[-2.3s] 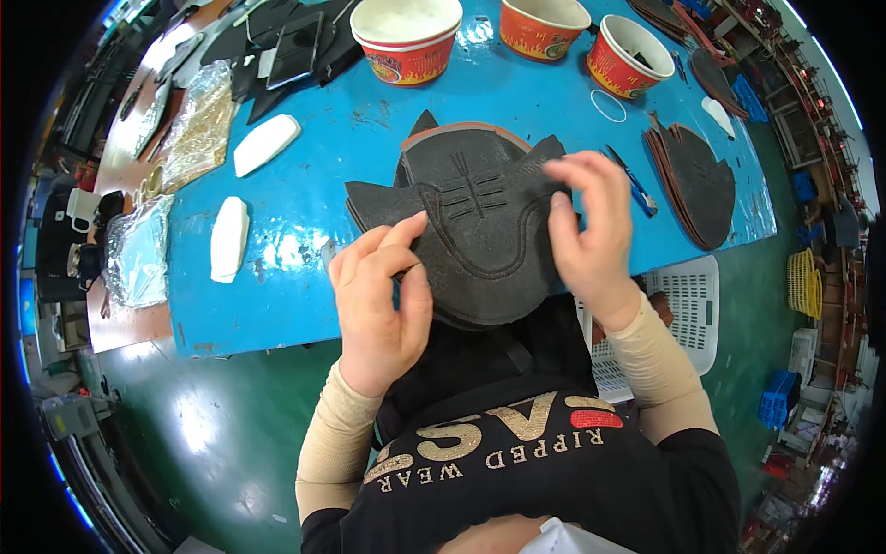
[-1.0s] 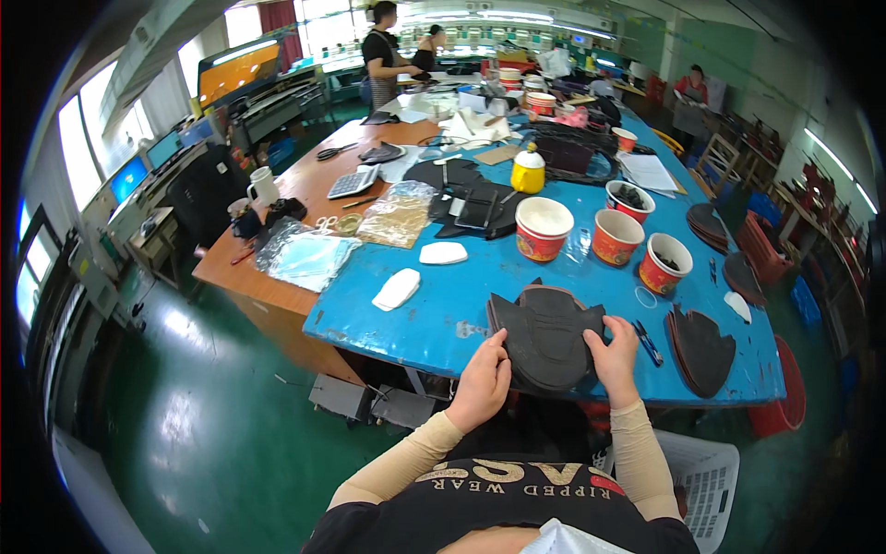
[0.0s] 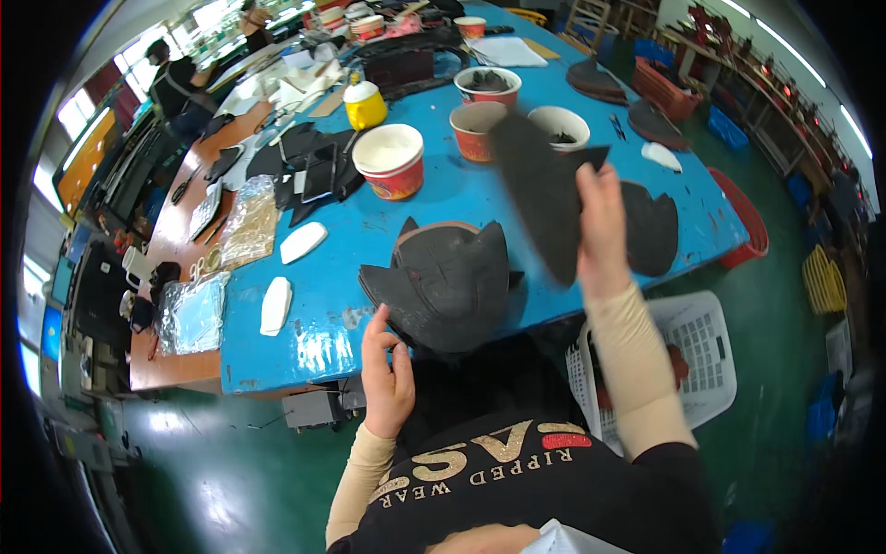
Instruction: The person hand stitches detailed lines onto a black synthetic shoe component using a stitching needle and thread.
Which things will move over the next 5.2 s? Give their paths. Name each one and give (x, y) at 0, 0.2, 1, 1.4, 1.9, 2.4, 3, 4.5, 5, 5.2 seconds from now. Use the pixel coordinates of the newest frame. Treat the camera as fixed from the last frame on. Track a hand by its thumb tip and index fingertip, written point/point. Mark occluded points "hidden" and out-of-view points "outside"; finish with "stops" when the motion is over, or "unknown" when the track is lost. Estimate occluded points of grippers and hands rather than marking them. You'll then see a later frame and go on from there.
black shoe upper piece: (545, 187) (661, 163) (633, 219) stops
thin black strip: hidden hidden (488, 325) (441, 313) (435, 302) (449, 272) (450, 271) (433, 270) stops
thin black strip: hidden hidden hidden hidden hidden hidden hidden (446, 346) (436, 346) (454, 327)
left hand: (395, 348)/(396, 340) (379, 355)/(382, 344) (465, 337)/(467, 327) (439, 327)/(442, 311) (431, 325)/(445, 307) (451, 337)/(452, 322) (455, 324)/(455, 308) (450, 364)/(441, 336) (446, 362)/(428, 339) (439, 358)/(424, 339)
right hand: (587, 167)/(579, 159) (684, 158)/(676, 150) (502, 325)/(500, 301) (458, 324)/(457, 310) (458, 307)/(462, 292) (473, 272)/(476, 261) (473, 278)/(472, 272) (454, 358)/(458, 337) (449, 352)/(456, 325) (463, 316)/(474, 295)

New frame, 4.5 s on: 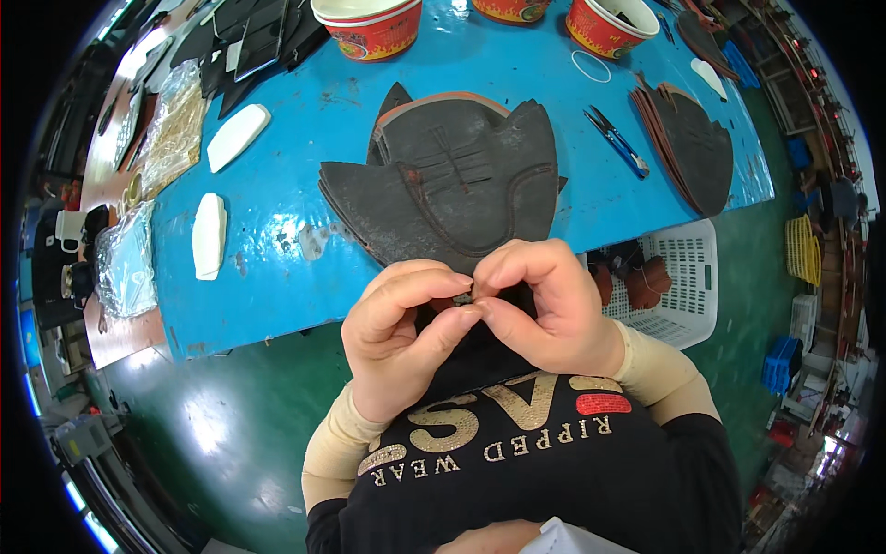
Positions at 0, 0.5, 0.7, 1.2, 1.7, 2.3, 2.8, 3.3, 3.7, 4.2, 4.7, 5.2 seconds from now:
thin black strip: (467, 298) (453, 300) (481, 271) (446, 194) (463, 191) (453, 195) (458, 186) (458, 189) (461, 193) (457, 195) stops
left hand: (472, 323)/(461, 286) (466, 320)/(443, 292) (450, 306)/(433, 287) (438, 282)/(441, 259) (438, 255)/(440, 238) (438, 251)/(441, 234) (426, 249)/(428, 228) (430, 245)/(435, 229) (433, 250)/(439, 237) (434, 254)/(439, 246) (441, 253)/(444, 239) (442, 261)/(448, 234)
right hand: (477, 312)/(487, 286) (473, 307)/(487, 269) (495, 253)/(516, 224) (470, 188)/(465, 183) (514, 187)/(490, 171) (479, 221)/(467, 200) (541, 208)/(519, 183) (507, 208)/(496, 184) (506, 216)/(493, 188) (493, 198)/(484, 175) (470, 201)/(462, 189) (472, 204)/(464, 191)

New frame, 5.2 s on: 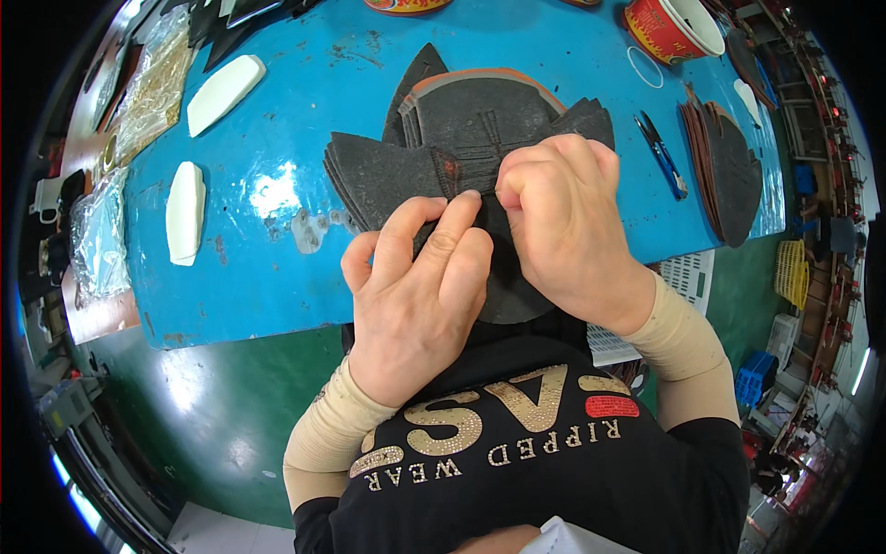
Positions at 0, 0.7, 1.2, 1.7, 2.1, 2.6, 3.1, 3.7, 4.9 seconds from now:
thin black strip: (486, 193) (481, 193) (499, 189) (487, 188) (501, 194) (500, 199) (499, 203) (504, 205) (509, 203)
left hand: (462, 262)/(477, 237) (453, 253)/(462, 248) (453, 262)/(469, 246) (451, 260)/(466, 245) (452, 259)/(461, 257) (450, 267)/(456, 267) (469, 277)/(491, 269) (498, 279)/(504, 273) (500, 276)/(505, 267)
right hand: (507, 203)/(505, 190) (507, 194)/(506, 190) (554, 205)/(542, 181) (532, 215)/(515, 186) (560, 231)/(536, 202) (563, 223)/(556, 194) (550, 210)/(554, 192) (550, 212)/(555, 184) (553, 207)/(560, 197)

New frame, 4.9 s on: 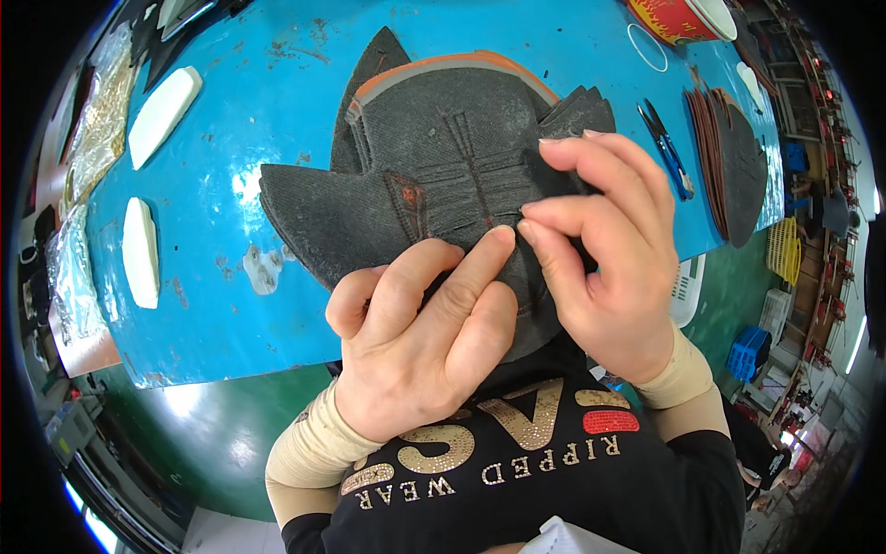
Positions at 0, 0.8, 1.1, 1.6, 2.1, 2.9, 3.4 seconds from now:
thin black strip: (486, 219) (484, 219) (484, 219) (484, 220) (482, 220) (474, 216) (471, 210)
left hand: (478, 303)/(482, 298) (463, 314)/(478, 309) (461, 313)/(479, 308) (461, 310)/(479, 304) (475, 308)/(479, 300) (458, 298)/(474, 286) (429, 316)/(447, 330)
right hand: (539, 220)/(546, 212) (536, 213)/(547, 199) (535, 214)/(545, 200) (534, 208)/(546, 201) (537, 209)/(546, 203) (571, 226)/(534, 202) (564, 229)/(525, 209)

